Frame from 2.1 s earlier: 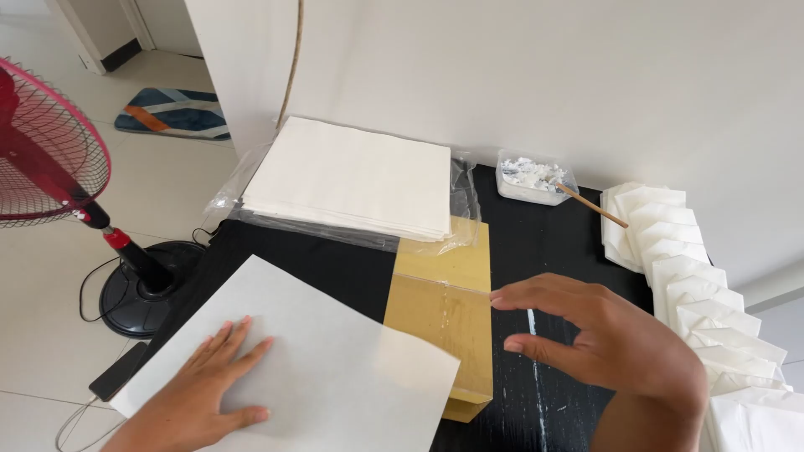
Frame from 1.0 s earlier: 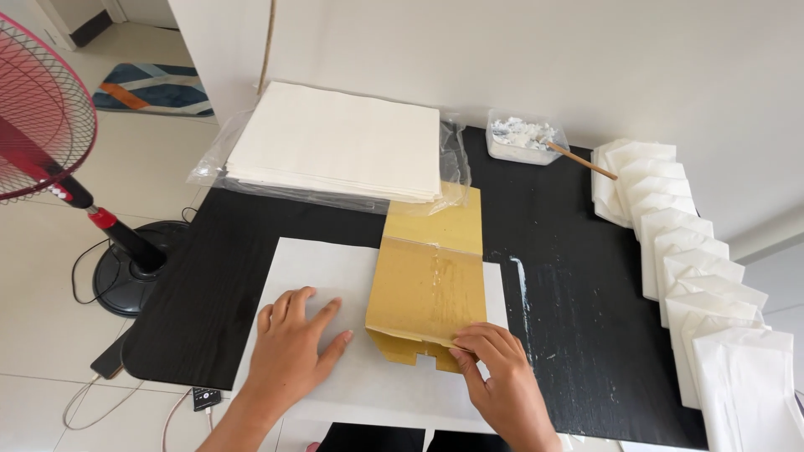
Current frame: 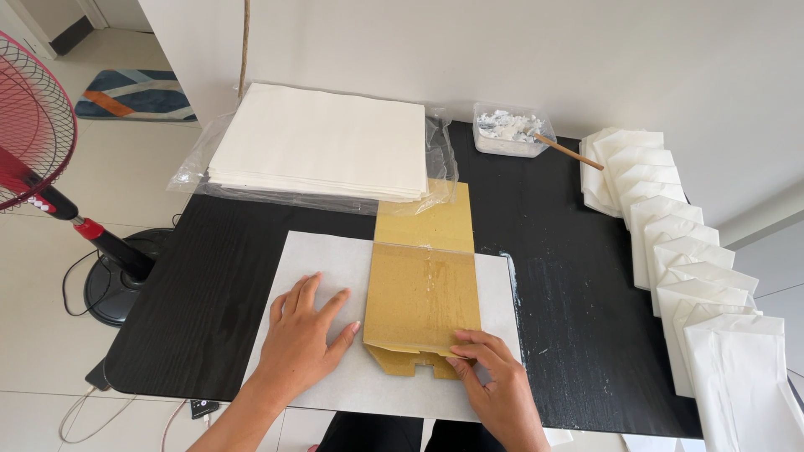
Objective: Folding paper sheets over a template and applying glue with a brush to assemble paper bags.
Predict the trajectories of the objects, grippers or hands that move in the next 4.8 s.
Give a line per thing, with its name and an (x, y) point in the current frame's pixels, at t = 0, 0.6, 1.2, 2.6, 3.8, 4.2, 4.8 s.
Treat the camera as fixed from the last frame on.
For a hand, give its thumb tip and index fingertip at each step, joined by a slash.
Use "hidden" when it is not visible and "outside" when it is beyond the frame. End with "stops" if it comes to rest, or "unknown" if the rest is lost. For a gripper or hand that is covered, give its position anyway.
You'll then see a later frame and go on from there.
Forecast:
white paper sheet: (358, 321) (359, 321) (351, 317) (350, 315) (335, 321) (369, 318) (403, 329)
yellow cardboard template: (423, 276) (424, 275) (415, 272) (410, 271) (430, 251) stops
left hand: (355, 326)/(346, 293) (355, 326)/(347, 292) (350, 329)/(347, 292) (357, 322)/(344, 290) (278, 280)/(304, 282) (349, 266)/(333, 251) (415, 289)/(384, 252)
right hand: (453, 362)/(450, 351) (458, 359)/(453, 351) (447, 361)/(442, 355) (445, 361)/(435, 362) (421, 373)/(425, 361) (420, 373)/(425, 357) (424, 373)/(431, 363)

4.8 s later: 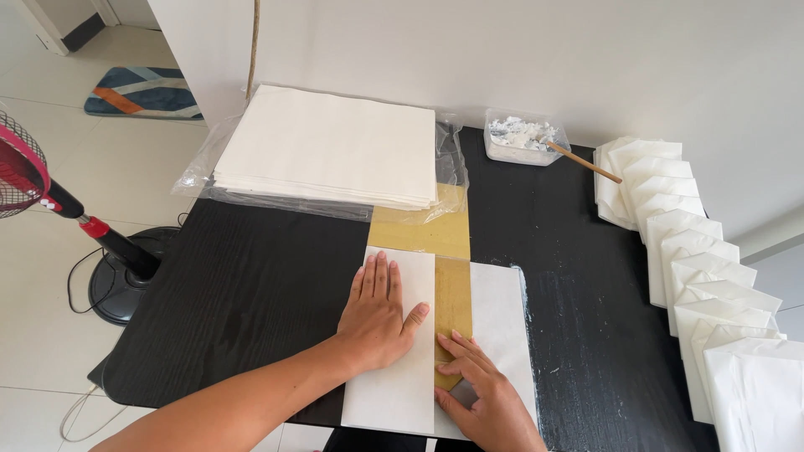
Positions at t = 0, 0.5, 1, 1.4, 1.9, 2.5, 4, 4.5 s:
left hand: (425, 303)/(394, 263) (430, 319)/(403, 272) (429, 382)/(401, 315) (384, 423)/(388, 372) (365, 349)/(371, 301) (392, 343)/(397, 276) (427, 343)/(429, 272) (426, 367)/(433, 274)
right hand: (433, 393)/(441, 382) (437, 376)/(428, 342) (429, 380)/(422, 350) (429, 379)/(425, 348) (430, 370)/(454, 321) (426, 360)/(438, 321) (424, 357)/(433, 325) (462, 304)/(491, 264)

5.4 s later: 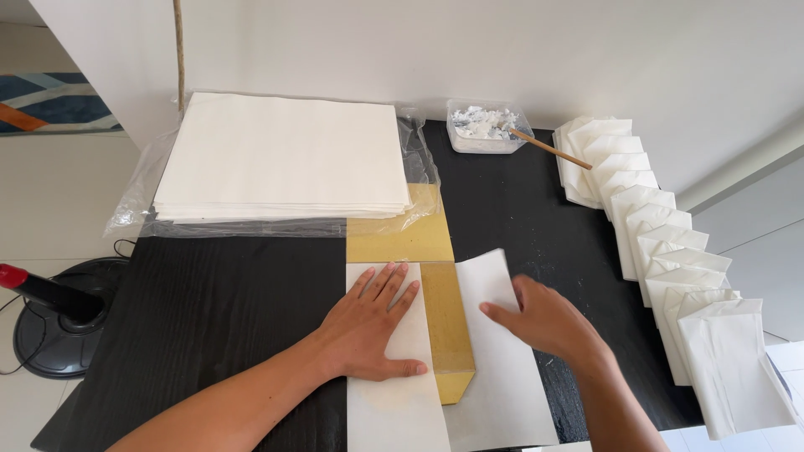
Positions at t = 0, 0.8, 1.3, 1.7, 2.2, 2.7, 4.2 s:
white paper sheet: (421, 352) (416, 356) (418, 356) (420, 352) (421, 351) (420, 348) (432, 364)
left hand: (427, 369)/(418, 282) (431, 379)/(421, 281) (439, 364)/(426, 283) (437, 362)/(423, 282) (436, 367)/(422, 279) (436, 370)/(424, 276) (431, 336)/(417, 271)
right hand: (484, 305)/(513, 316) (425, 315)/(442, 340) (444, 327)/(436, 339) (468, 370)/(456, 341) (479, 437)/(469, 362) (460, 302)/(453, 265) (520, 417)/(532, 388)

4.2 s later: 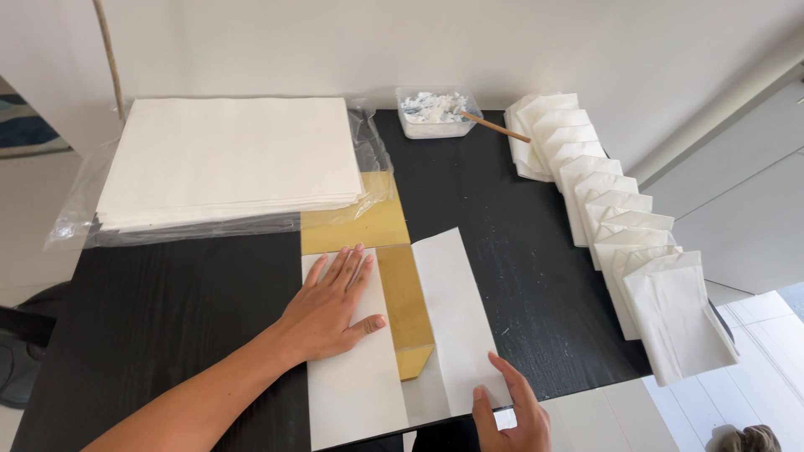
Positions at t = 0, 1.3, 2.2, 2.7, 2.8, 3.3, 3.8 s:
white paper sheet: (387, 345) (432, 339) (438, 328) (439, 325) (439, 325) (440, 321) (440, 309)
left hand: (386, 318)/(370, 257) (450, 338)/(461, 290) (454, 339)/(462, 290) (453, 339)/(462, 290) (454, 338)/(464, 289) (452, 340)/(462, 287) (453, 329)/(463, 284)
right hand: (477, 387)/(489, 359) (454, 301)/(462, 268) (476, 355)/(507, 306) (478, 367)/(512, 315) (480, 373)/(515, 317) (601, 160)/(623, 137) (573, 109)/(549, 118)

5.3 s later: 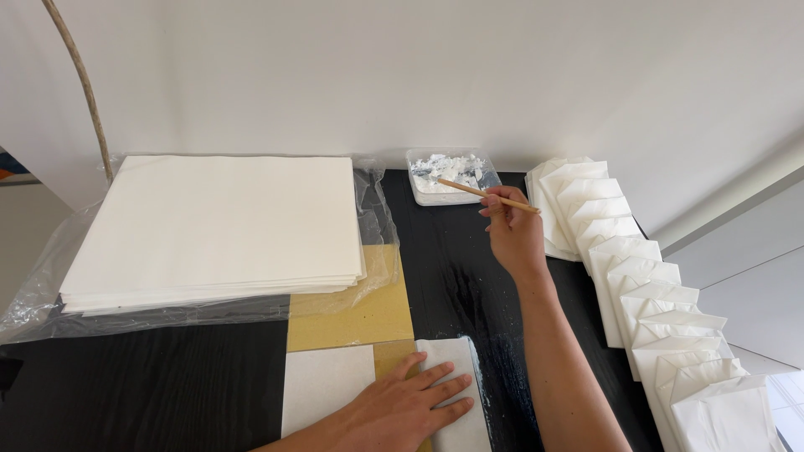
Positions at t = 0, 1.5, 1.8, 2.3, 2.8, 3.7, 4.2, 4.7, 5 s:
white paper sheet: (433, 408) (433, 408) (433, 408) (433, 408) (433, 408) (443, 444) stops
wooden glue brush: (485, 195) (488, 195) (484, 197) (495, 192) (550, 186) (590, 227) (513, 258) (509, 249) (519, 252)
left hand: (444, 439)/(470, 404) (443, 436)/(469, 403) (444, 443)/(471, 405) (443, 435)/(469, 404) (443, 451)/(471, 405) outside/(465, 390) stops
right hand: (491, 196)/(486, 195) (497, 195)/(489, 195) (492, 198)/(485, 196) (507, 193)/(498, 194) (576, 186)/(560, 184) (574, 228)/(558, 220) (501, 251)/(504, 271) (496, 242)/(499, 262) (506, 244)/(508, 262)

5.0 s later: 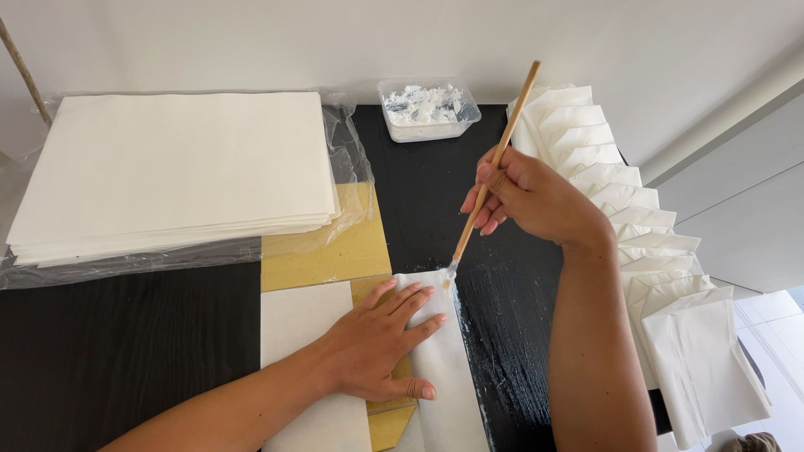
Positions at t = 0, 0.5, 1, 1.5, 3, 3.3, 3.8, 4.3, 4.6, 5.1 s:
wooden glue brush: (492, 172) (501, 160) (501, 159) (546, 134) (533, 212) (508, 219) (528, 212) (518, 216) (517, 211) (505, 227)
left hand: (436, 395)/(445, 318) (437, 394)/(446, 319) (435, 394)/(445, 320) (434, 394)/(433, 307) (438, 380)/(435, 306) (439, 379)/(435, 306) (438, 379)/(432, 299) stops
right hand: (479, 165)/(481, 185) (491, 155)/(490, 171) (491, 150)/(490, 168) (514, 173)/(510, 180) (502, 223)/(491, 255) (487, 231)/(480, 275) (492, 222)/(478, 256) (496, 223)/(486, 266) (487, 224)/(473, 255) (485, 237)/(484, 269)

